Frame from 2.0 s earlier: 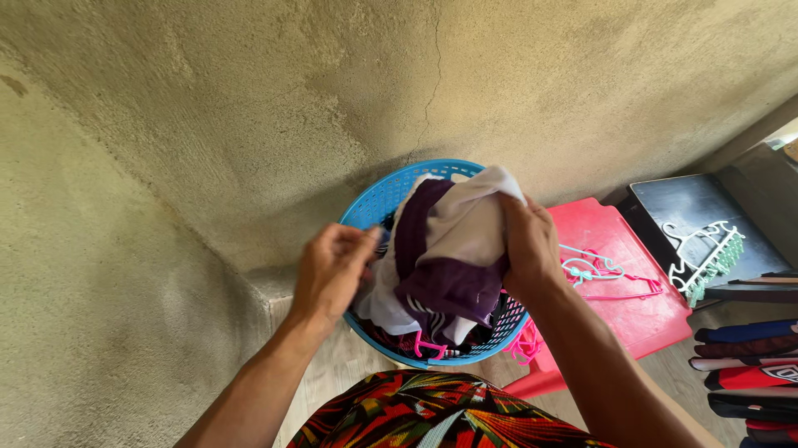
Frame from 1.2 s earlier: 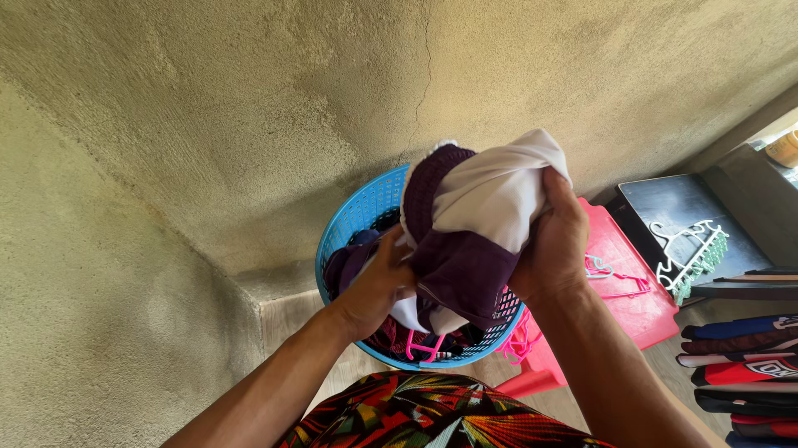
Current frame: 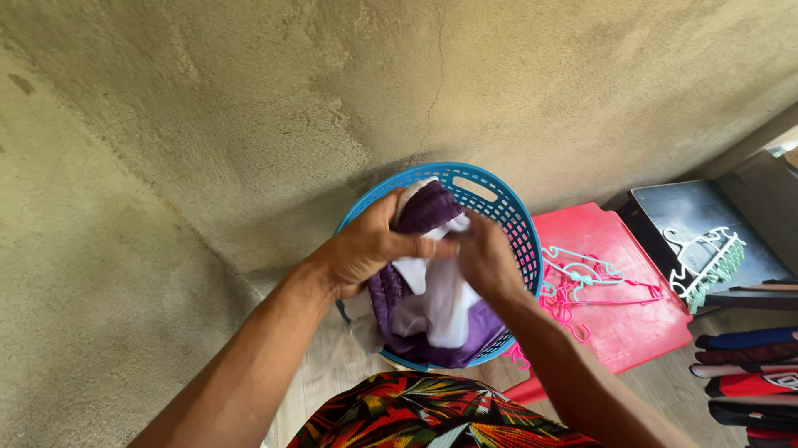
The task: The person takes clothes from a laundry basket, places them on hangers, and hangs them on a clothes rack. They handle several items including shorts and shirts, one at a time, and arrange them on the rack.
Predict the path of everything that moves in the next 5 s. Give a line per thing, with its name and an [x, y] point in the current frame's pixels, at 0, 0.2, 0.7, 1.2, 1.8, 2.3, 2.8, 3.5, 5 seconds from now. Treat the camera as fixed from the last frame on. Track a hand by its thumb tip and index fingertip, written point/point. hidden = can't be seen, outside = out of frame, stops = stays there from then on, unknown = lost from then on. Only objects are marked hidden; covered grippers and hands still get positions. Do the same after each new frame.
white and purple shorts: [426, 280] [433, 279] [425, 267] [435, 279] [414, 275] [416, 268] [417, 251] [417, 253] [408, 272]
left hand: [440, 253]/[439, 206] [414, 274]/[398, 239] [387, 204]/[405, 205] [423, 295]/[412, 227] [369, 213]/[400, 215] [370, 204]/[394, 209] [315, 198]/[319, 199] [275, 189]/[313, 198] [357, 185]/[373, 187]
right hand: [449, 232]/[440, 219] [463, 210]/[443, 207] [444, 251]/[445, 206] [479, 219]/[456, 214] [458, 238]/[470, 214] [464, 236]/[450, 225] [576, 183]/[559, 183] [577, 210]/[580, 198] [437, 253]/[458, 227]

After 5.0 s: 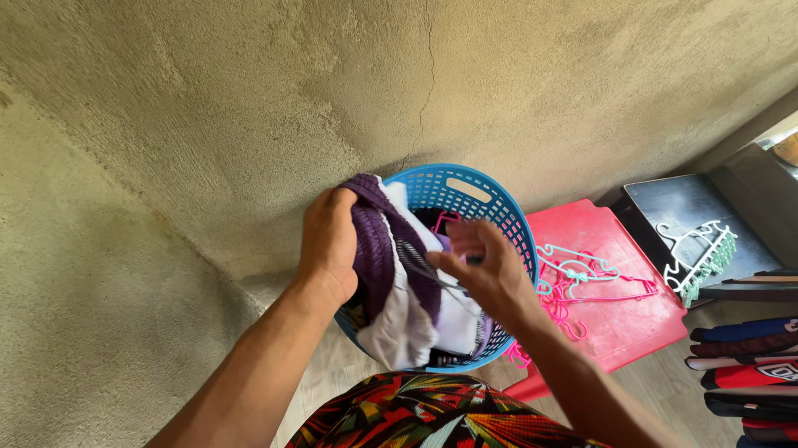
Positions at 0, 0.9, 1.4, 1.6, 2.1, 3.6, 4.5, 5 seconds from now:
white and purple shorts: [405, 276] [439, 260] [418, 259] [418, 263] [402, 278] [380, 269] [445, 345] outside
pink plastic hanger: [445, 221] [445, 221] [445, 221] [445, 221] [445, 221] [460, 249] [501, 330] outside
left hand: [352, 191]/[368, 192] [367, 250]/[359, 209] [298, 208]/[295, 198] [316, 210]/[325, 206] [336, 256]/[331, 246] [312, 215]/[328, 212] [455, 269]/[478, 251] outside
right hand: [433, 257]/[455, 230] [513, 192]/[496, 192] [519, 227]/[515, 213] [500, 239]/[516, 246] [608, 146]/[598, 166] [488, 247]/[486, 255] [542, 281]/[530, 290] outside/[575, 422]

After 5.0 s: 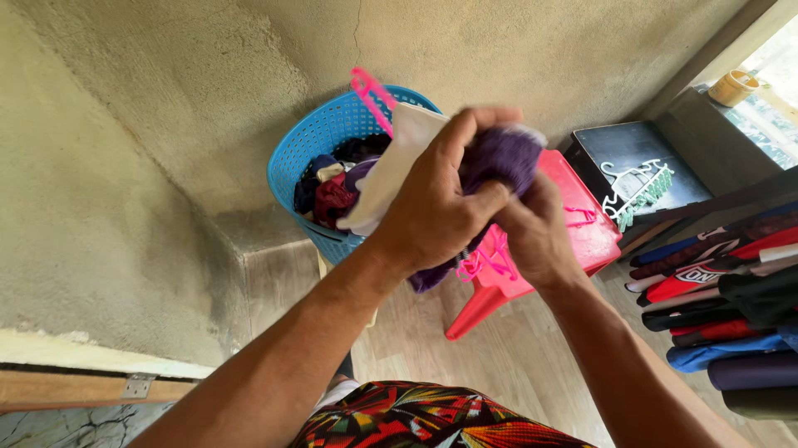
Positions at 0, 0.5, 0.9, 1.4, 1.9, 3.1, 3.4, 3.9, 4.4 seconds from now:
white and purple shorts: [449, 174] [587, 190] [665, 266] [536, 303] [468, 286] [422, 317] [405, 319] [413, 317] [410, 315]
pink plastic hanger: [374, 102] [607, 80] [783, 138] [622, 307] [540, 356] [496, 231] [483, 232] [489, 231] [551, 224]
left hand: [502, 184]/[509, 117] [487, 274]/[467, 233] [521, 307]/[519, 307] [460, 245]/[453, 234] [381, 187]/[402, 203] [421, 222]/[435, 232] [414, 225]/[427, 237] [416, 222]/[427, 234] [405, 216]/[415, 222]
right hand: [486, 186]/[476, 165] [695, 179]/[676, 197] outside [667, 288]/[656, 279] [602, 278]/[576, 311] [607, 228]/[566, 245] [548, 235]/[526, 233] [554, 239]/[533, 232] [588, 221]/[556, 221]

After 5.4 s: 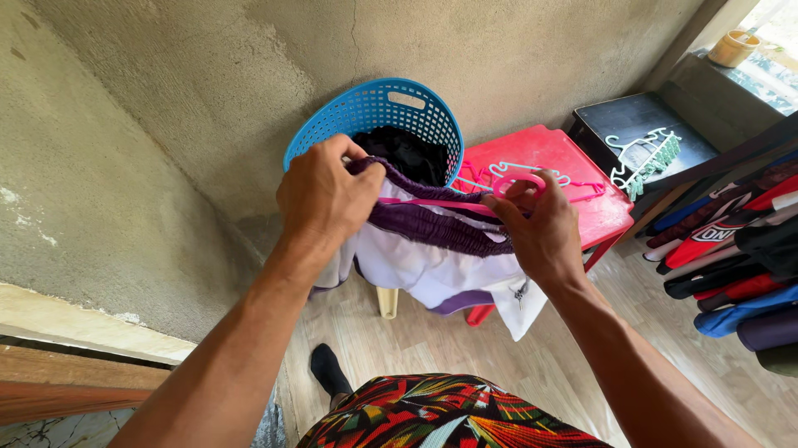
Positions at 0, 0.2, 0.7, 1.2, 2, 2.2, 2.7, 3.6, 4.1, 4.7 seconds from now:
white and purple shorts: [430, 249] [430, 255] [418, 267] [445, 304] [455, 283] [446, 285] [442, 267] [432, 254] [444, 278] [431, 251]
pink plastic hanger: [455, 205] [462, 211] [459, 238] [474, 244] [488, 218] [486, 217] [471, 197] [439, 223] [466, 205] [448, 202]
left hand: [376, 166]/[360, 162] [377, 153]/[372, 162] [354, 143]/[342, 133] [414, 215]/[394, 202] [435, 225]/[410, 198] [436, 221]/[405, 208] [416, 201]/[399, 196] [393, 159]/[388, 158] [439, 217]/[409, 220] [421, 199]/[394, 209]
right hand: [490, 201]/[516, 192] [479, 204]/[504, 193] [456, 231]/[474, 220] [475, 219]/[487, 214] [490, 192]/[500, 184] [494, 191]/[495, 175] [537, 216]/[535, 206] [514, 201]/[535, 232] [516, 195]/[523, 229] [554, 201]/[551, 198]

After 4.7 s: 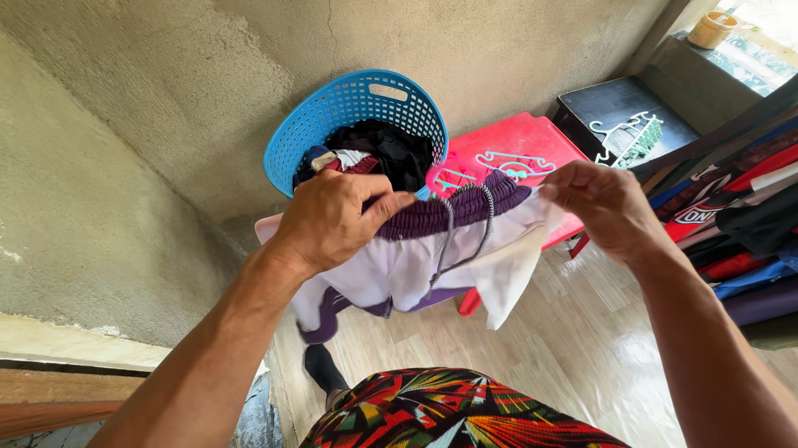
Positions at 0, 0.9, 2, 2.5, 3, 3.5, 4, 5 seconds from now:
white and purple shorts: [424, 249] [432, 256] [427, 264] [430, 260] [432, 256] [432, 262] [451, 251] [441, 254]
pink plastic hanger: [439, 199] [432, 190] [432, 205] [468, 181] [460, 173] [458, 182] [505, 165] [474, 177]
left hand: [412, 197]/[385, 208] [399, 197]/[367, 223] [431, 183]/[403, 186] [404, 214]/[359, 204] [403, 203]/[357, 211] [396, 209]/[356, 229] [334, 203]/[336, 204] [483, 175]/[452, 171]
right hand: [544, 194]/[542, 191] [578, 191]/[566, 187] [481, 220]/[484, 242] [512, 196]/[493, 210] [517, 196]/[515, 190] [485, 220]/[494, 204] [528, 208]/[529, 196] [501, 223]/[503, 216]

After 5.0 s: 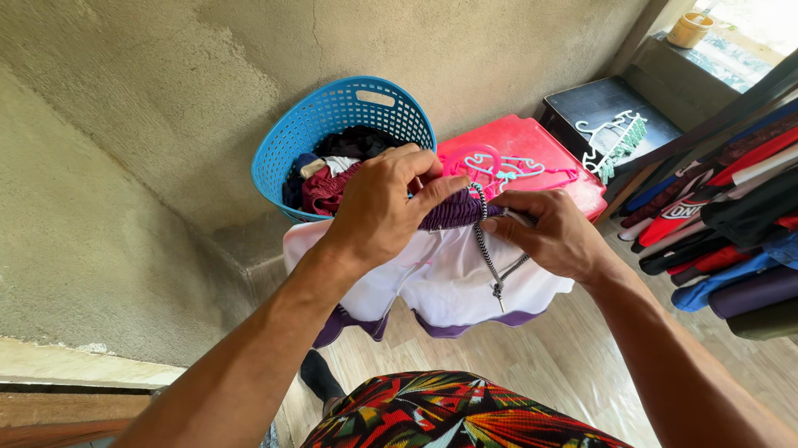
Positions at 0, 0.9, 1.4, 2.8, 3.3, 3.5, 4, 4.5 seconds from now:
white and purple shorts: [430, 261] [437, 264] [465, 278] [793, 439] outside outside outside outside
pink plastic hanger: [459, 184] [448, 185] [475, 205] outside outside outside outside outside
left hand: [466, 182]/[436, 179] [458, 171]/[430, 183] [503, 201]/[471, 209] outside outside outside outside outside
right hand: [488, 227]/[489, 220] [526, 218]/[532, 188] [548, 245]/[553, 222] outside outside outside outside outside

